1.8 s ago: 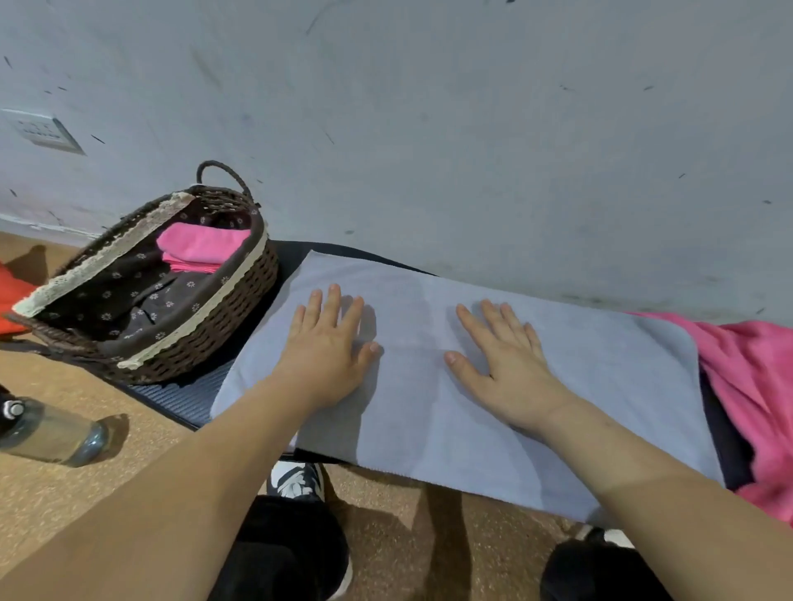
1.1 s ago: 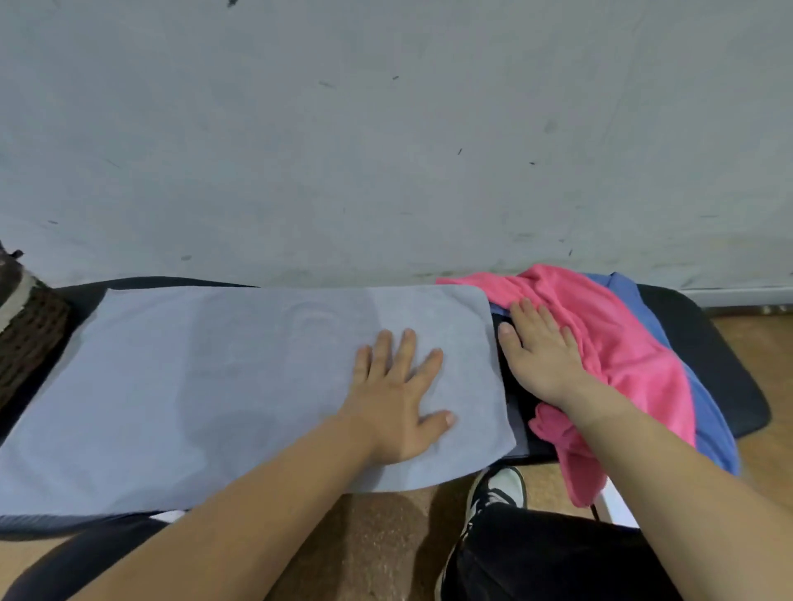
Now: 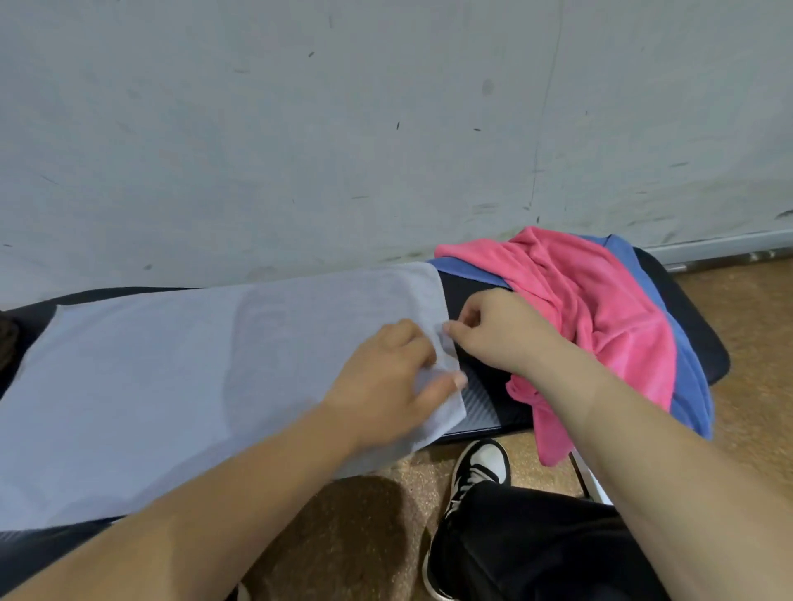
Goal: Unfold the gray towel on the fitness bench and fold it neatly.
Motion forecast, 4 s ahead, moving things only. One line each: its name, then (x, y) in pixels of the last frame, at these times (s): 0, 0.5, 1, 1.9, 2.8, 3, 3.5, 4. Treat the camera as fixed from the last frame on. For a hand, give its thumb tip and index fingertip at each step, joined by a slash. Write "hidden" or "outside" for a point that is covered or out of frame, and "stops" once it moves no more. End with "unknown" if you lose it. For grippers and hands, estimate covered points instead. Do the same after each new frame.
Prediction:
gray towel: (223, 390) (225, 396) (231, 389) (224, 395) (213, 392) (258, 389) (215, 399) (158, 421)
left hand: (458, 377)/(427, 369) (396, 375)/(399, 360) (424, 345)/(416, 303) (479, 395)/(426, 390) (415, 399)/(403, 430) (473, 403)/(464, 431) (242, 416)/(229, 427) (34, 467)/(25, 484)
right hand: (446, 325)/(465, 337) (446, 335)/(463, 347) (443, 322)/(443, 328) (420, 304)/(431, 309) (440, 290)/(434, 273) (481, 286)/(466, 270) (289, 274)/(308, 208) (79, 318)/(109, 266)

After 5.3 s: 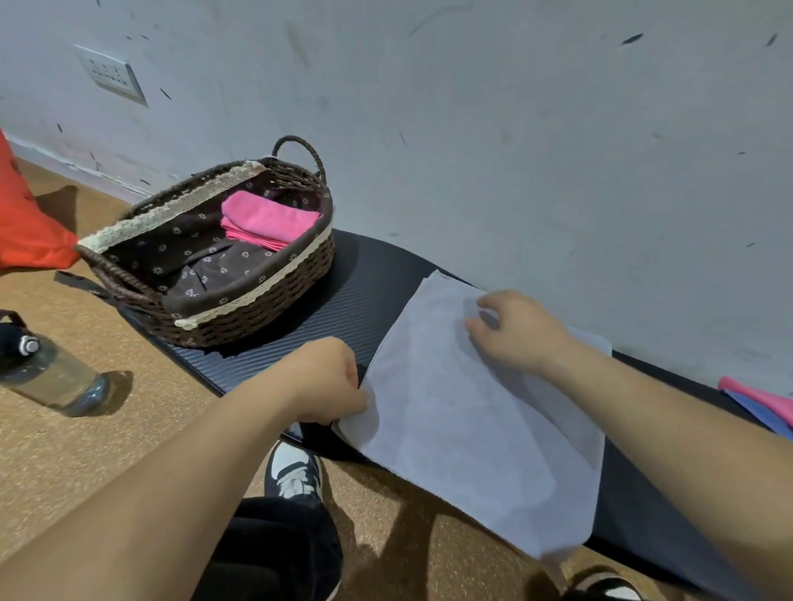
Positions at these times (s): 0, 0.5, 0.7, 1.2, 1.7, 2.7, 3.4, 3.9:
gray towel: (477, 415) (471, 413) (474, 414) (476, 409) (468, 412) (530, 423) (564, 415) (577, 419)
left hand: (358, 396)/(341, 399) (367, 401)/(356, 385) (366, 402)/(356, 386) (368, 404)/(357, 386) (357, 408)/(354, 385) (484, 406)/(471, 342) (518, 499)/(517, 414) (488, 477)/(481, 470)
right hand: (465, 319)/(477, 321) (438, 278)/(439, 282) (440, 284)/(439, 286) (442, 287)/(443, 277) (452, 279)/(451, 264) (543, 409)/(606, 378) (597, 474)/(598, 410) (601, 549)/(629, 515)

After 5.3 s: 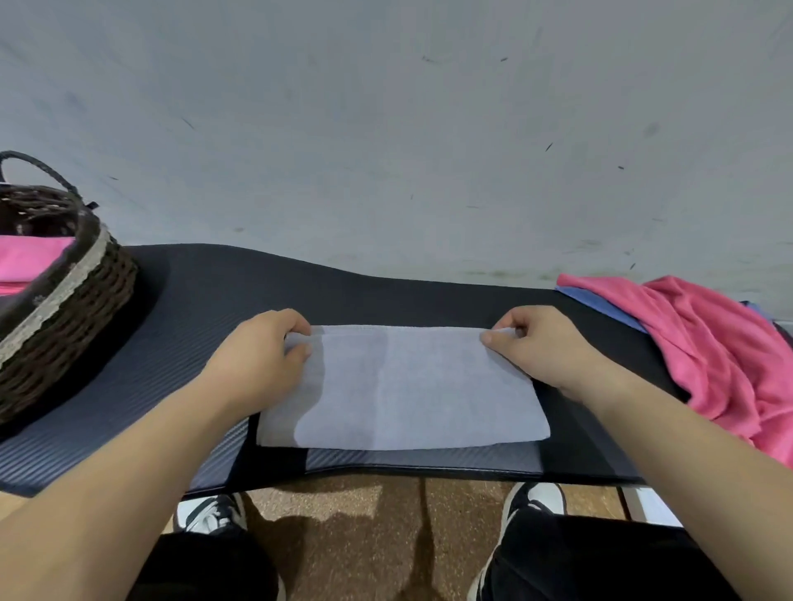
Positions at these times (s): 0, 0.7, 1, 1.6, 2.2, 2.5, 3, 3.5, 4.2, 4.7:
gray towel: (403, 385) (394, 383) (376, 370) (438, 396) (442, 389) (434, 387) (420, 385) (407, 381) (431, 383) (429, 383)
left hand: (302, 343)/(309, 333) (323, 372)/(303, 357) (308, 320)/(286, 340) (447, 335)/(442, 332) (459, 392)/(448, 341) (451, 416)/(431, 340) (397, 367)/(367, 339) (382, 370)/(366, 339) (462, 412)/(454, 354) (459, 396)/(411, 352)
right hand: (484, 335)/(494, 344) (442, 392)/(445, 325) (430, 392)/(441, 327) (479, 332)/(478, 351) (459, 346)/(484, 354) (461, 334)/(473, 343) (443, 414)/(445, 328) (416, 430)/(428, 330) (469, 368)/(456, 344) (460, 349)/(465, 359)

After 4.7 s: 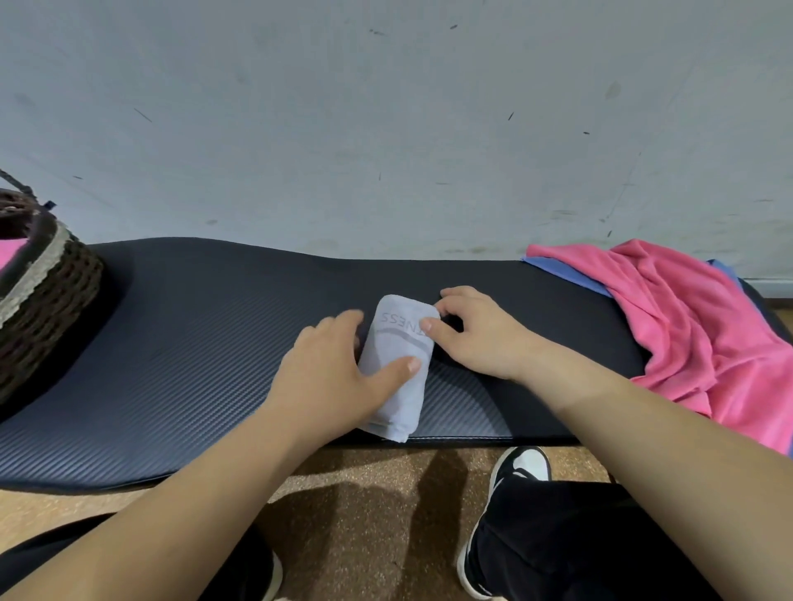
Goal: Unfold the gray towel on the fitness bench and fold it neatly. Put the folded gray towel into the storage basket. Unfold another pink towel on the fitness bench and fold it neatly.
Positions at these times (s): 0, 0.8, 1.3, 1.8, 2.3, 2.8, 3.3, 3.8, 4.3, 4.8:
gray towel: (396, 359) (353, 346) (193, 328) outside (23, 303) (47, 301) outside stops
pink towel: (694, 328) (694, 328) (694, 328) (694, 328) (694, 328) (694, 328) (694, 328) (694, 328) (719, 353) outside
left hand: (415, 367)/(373, 329) (329, 402)/(329, 344) (87, 353)/(88, 307) outside outside (7, 300)/outside outside (387, 291)/(389, 277) (555, 339)/(559, 328) (554, 338)/(556, 304)
right hand: (422, 324)/(429, 333) (399, 338)/(370, 321) (226, 329)/(228, 334) outside outside outside outside (409, 265)/(422, 292) (647, 322)/(655, 321) (639, 278)/(645, 291)

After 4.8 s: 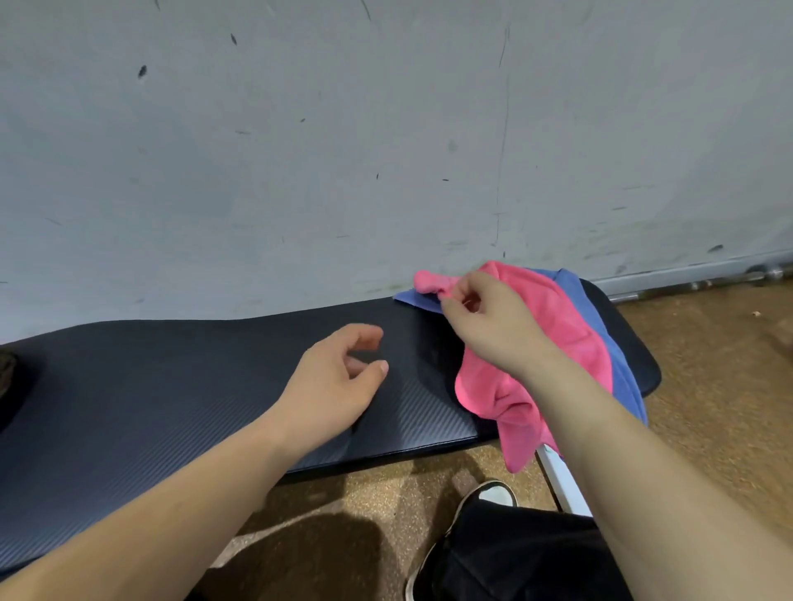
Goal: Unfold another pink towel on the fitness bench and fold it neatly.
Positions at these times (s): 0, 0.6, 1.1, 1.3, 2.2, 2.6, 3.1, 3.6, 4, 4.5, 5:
pink towel: (527, 359) (417, 392) (170, 435) (4, 498) (200, 421) (202, 429) (218, 417) (172, 414) (200, 416) (217, 397) (226, 395)
left hand: (382, 362)/(385, 333) (297, 316)/(313, 294) (54, 278)/(77, 298) outside (72, 373)/(69, 351) (150, 405)/(148, 393) (174, 372)/(156, 337) (124, 392)/(115, 352) (270, 370)/(282, 344) (375, 342)/(370, 348) (390, 344)/(384, 320)
right hand: (450, 301)/(456, 311) (415, 282)/(420, 290) (274, 282)/(308, 317) (213, 333)/(293, 382) (269, 315)/(285, 327) (225, 358)/(236, 339) (220, 381)/(250, 335) (182, 390)/(195, 343) (372, 321)/(391, 298) (432, 317)/(441, 298) (416, 333)/(415, 329)

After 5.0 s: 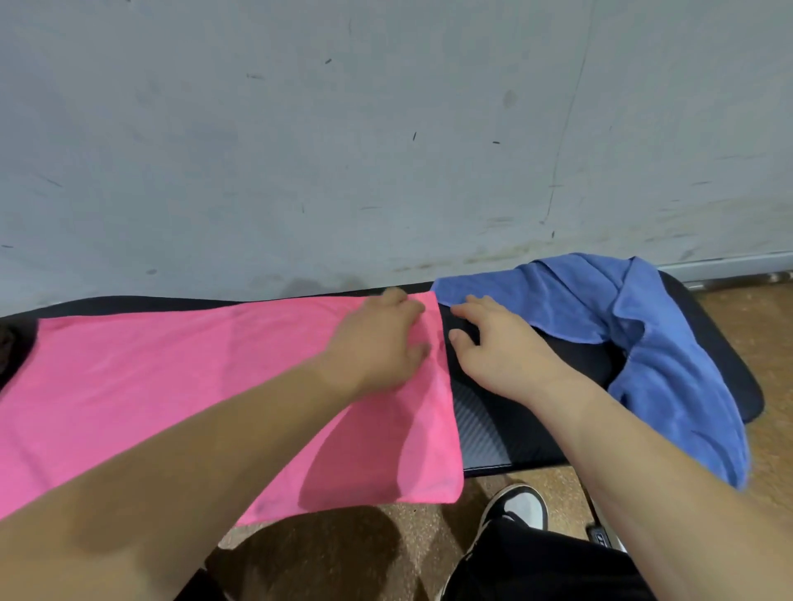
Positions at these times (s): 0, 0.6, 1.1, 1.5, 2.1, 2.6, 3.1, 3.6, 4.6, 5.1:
pink towel: (229, 403) (234, 405) (229, 413) (224, 417) (305, 421) (227, 429) (179, 445) (159, 455) (189, 440) (193, 435)
left hand: (424, 343)/(418, 312) (437, 375)/(431, 318) (483, 447)/(429, 432) (429, 440)/(427, 430) (519, 420)/(521, 440) (265, 432)/(266, 452) (88, 470)/(62, 490) (32, 466)/(26, 481) (57, 478)/(31, 496) (56, 468)/(26, 506)
right hand: (458, 333)/(455, 326) (433, 295)/(440, 307) (430, 288)/(432, 281) (429, 278)/(438, 283) (527, 243)/(534, 257) (316, 240)/(329, 258) (145, 297)/(151, 307) (106, 307)/(119, 309) (167, 320)/(174, 323) (192, 316)/(194, 324)

